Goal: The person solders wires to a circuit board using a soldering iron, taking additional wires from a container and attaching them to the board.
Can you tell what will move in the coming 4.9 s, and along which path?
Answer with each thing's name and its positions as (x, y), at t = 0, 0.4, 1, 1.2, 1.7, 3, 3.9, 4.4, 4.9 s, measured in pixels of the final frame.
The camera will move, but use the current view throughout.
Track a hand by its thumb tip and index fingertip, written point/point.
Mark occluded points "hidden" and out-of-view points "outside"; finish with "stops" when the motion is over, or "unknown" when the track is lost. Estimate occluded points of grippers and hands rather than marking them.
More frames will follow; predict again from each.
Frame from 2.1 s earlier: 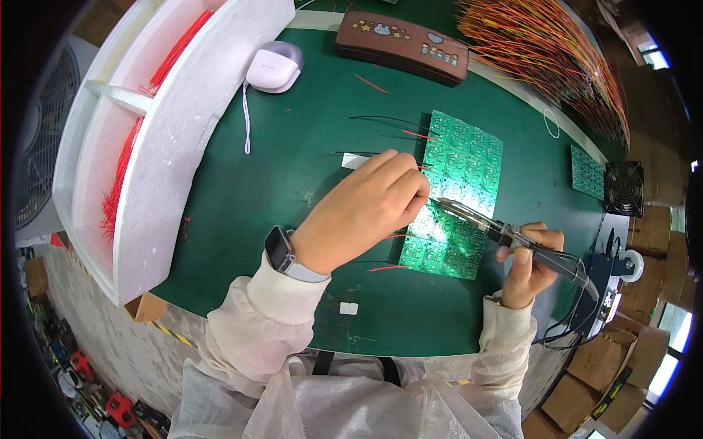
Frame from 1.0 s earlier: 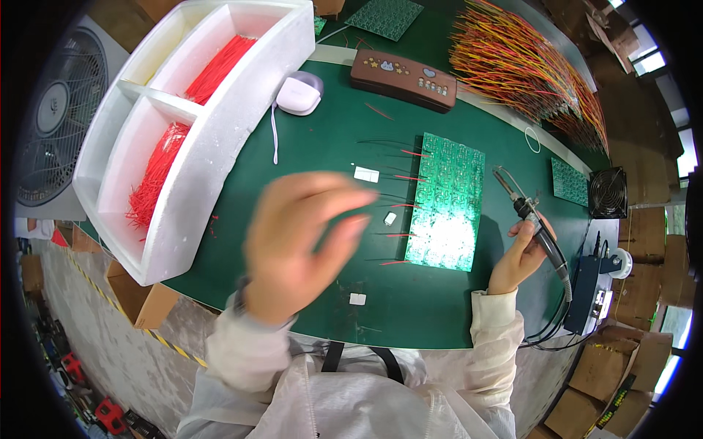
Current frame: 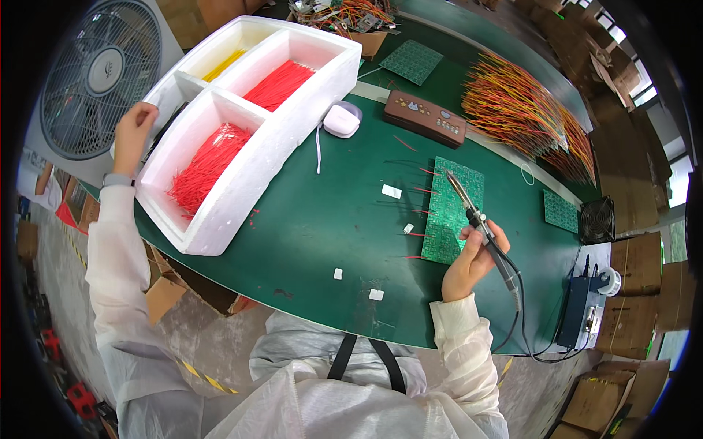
soldering iron: (479, 223) (499, 236) (504, 241) (500, 240) (493, 243) (504, 255) (495, 262) (486, 264) (485, 263)
short black wire: hidden hidden (341, 202) (354, 202) (356, 196) hidden hidden hidden hidden
left hand: (157, 116)/(157, 114) (330, 202)/(330, 196) (331, 207)/(332, 198) (345, 208)/(345, 199) (344, 204)/(346, 197) (413, 236)/(420, 231) stops
right hand: (475, 233)/(489, 223) (497, 246)/(512, 236) (502, 253)/(517, 243) (497, 253)/(513, 244) (486, 255)/(506, 246) (507, 264)/(515, 253) (495, 271)/(505, 258) (486, 272)/(495, 258) (486, 271)/(494, 257)

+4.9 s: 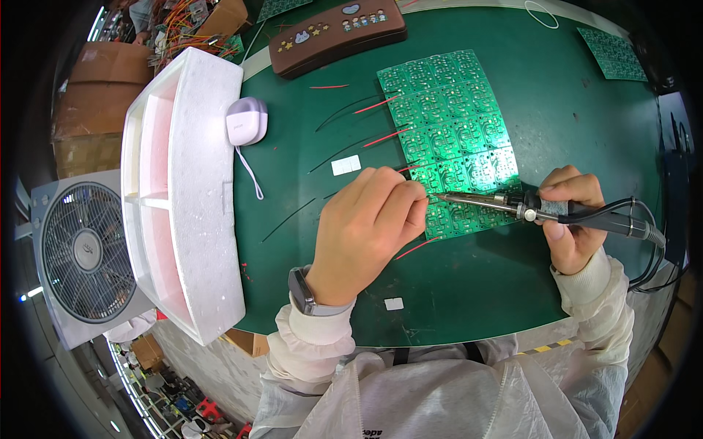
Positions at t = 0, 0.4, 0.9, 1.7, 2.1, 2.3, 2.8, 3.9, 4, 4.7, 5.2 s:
soldering iron: (536, 209) (535, 210) (533, 210) (530, 215) (529, 215) (530, 217) (530, 217) (532, 217) (532, 217) (532, 213) (571, 154)
left hand: (406, 198)/(411, 197) (406, 197)/(410, 197) (405, 196)/(410, 197) (408, 197)/(413, 195) (409, 199)/(414, 197) (409, 199)/(414, 197) (409, 201)/(415, 197) (410, 199)/(412, 202) (411, 199)/(413, 202) (410, 203)/(416, 198) (366, 215)/(360, 198)
right hand: (540, 225)/(550, 191) (539, 228)/(548, 193) (537, 228)/(546, 193) (530, 232)/(545, 199) (529, 235)/(545, 202) (525, 236)/(545, 205) (524, 234)/(544, 203) (529, 234)/(546, 203) (530, 234)/(547, 204) (537, 232)/(552, 199) (574, 183)/(591, 152)

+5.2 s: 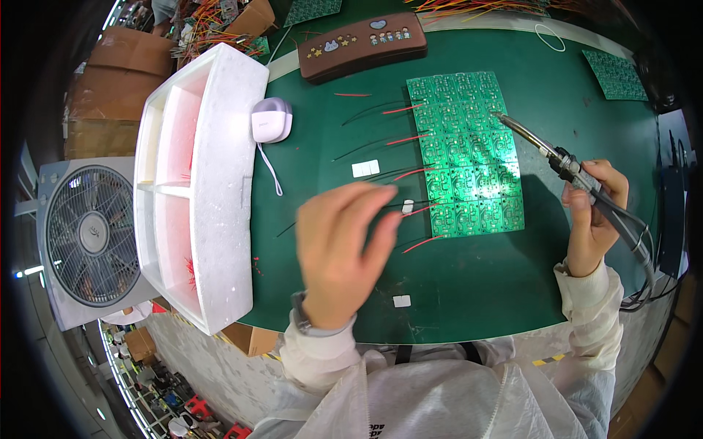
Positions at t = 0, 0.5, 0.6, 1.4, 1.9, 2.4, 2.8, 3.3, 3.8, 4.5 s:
soldering iron: (569, 167) (561, 197) (557, 217) (542, 250) (537, 250) (536, 250) (532, 254) (527, 259) stops
short black wire: (288, 228) (323, 212) (336, 214) (444, 233) (443, 235) (442, 236) (441, 235) (423, 241) stops
left hand: (381, 216)/(379, 199) (319, 223)/(314, 218) (362, 250)/(356, 244) (428, 239)/(431, 233) (430, 242)/(428, 236) (425, 238)/(429, 234) (426, 239)/(430, 234) (430, 239)/(431, 233) stops
right hand: (571, 192)/(587, 165) (559, 215)/(581, 189) (559, 240)/(581, 209) (542, 269)/(558, 239) (540, 267)/(554, 238) (539, 266)/(551, 237) (535, 269)/(549, 243) (528, 272)/(541, 248) (527, 275)/(543, 251) (526, 279)/(545, 252)

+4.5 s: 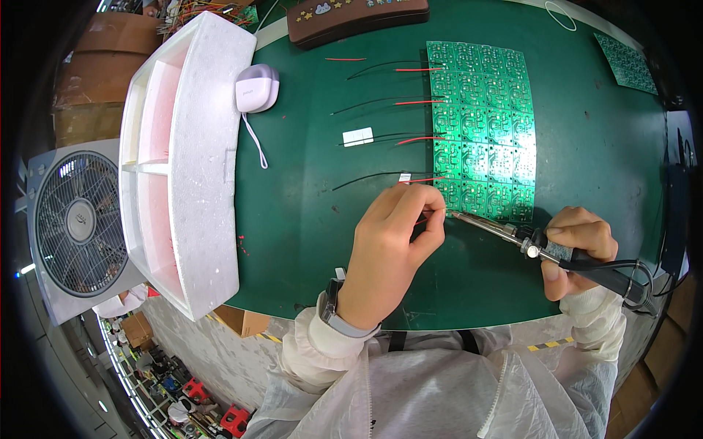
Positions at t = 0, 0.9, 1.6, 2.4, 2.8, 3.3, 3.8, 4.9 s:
soldering iron: (540, 247) (539, 251) (565, 225) (547, 239) (544, 237) stops
right hand: (534, 265)/(556, 237) (532, 268)/(557, 239) (567, 252)/(588, 217) (551, 252)/(563, 226) (550, 251)/(560, 223) (550, 251)/(560, 223) (548, 252)/(559, 224) (545, 255)/(558, 228)

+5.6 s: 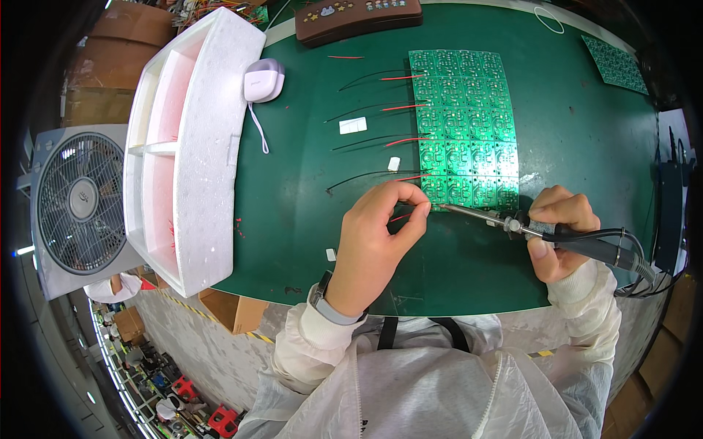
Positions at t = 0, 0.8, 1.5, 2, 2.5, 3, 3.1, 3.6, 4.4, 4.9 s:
soldering iron: (524, 226) (528, 227) (524, 227) (523, 231) (522, 232) (523, 236) stops
right hand: (524, 243)/(541, 216) (530, 246)/(547, 217) (527, 244)/(543, 214) (524, 248)/(541, 220) (523, 251)/(538, 222) (519, 254)/(537, 226) stops

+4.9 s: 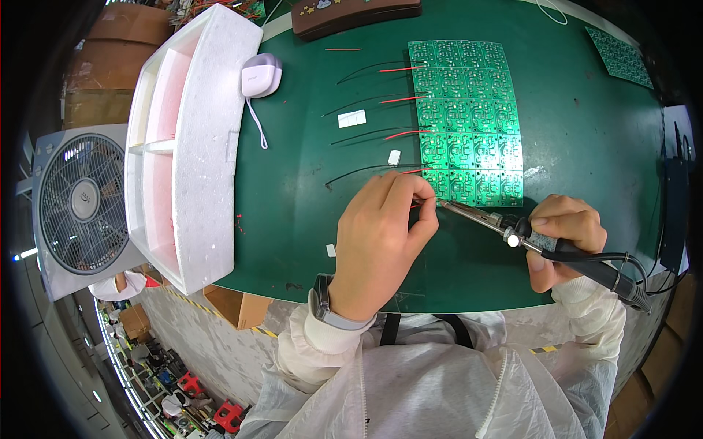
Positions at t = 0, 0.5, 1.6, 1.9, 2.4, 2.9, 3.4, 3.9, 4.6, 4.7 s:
soldering iron: (523, 235) (549, 222) (585, 133) (591, 111) (592, 67) (543, 40) (542, 41) (563, 59) (541, 87) (539, 88)
short black wire: (417, 200) (418, 202) (317, 238) stops
short yellow wire: hidden hidden hidden hidden hidden (168, 87) (162, 21) (421, 61) (408, 80) (410, 80)
left hand: (425, 202)/(421, 198) (421, 205)/(419, 199) (294, 246)/(288, 239) (135, 143)/(139, 143) (176, 98)/(177, 96) (171, 96)/(171, 97) (164, 35)/(165, 35) (410, 70)/(404, 69) (403, 95)/(397, 91) (403, 95)/(396, 92)
right hand: (523, 252)/(544, 226) (551, 241)/(568, 210) (592, 147)/(600, 138) (592, 132)/(603, 118) (601, 82)/(599, 78) (557, 47)/(541, 52) (559, 44)/(548, 60) (574, 66)/(568, 69) (544, 101)/(560, 91) (541, 104)/(560, 95)

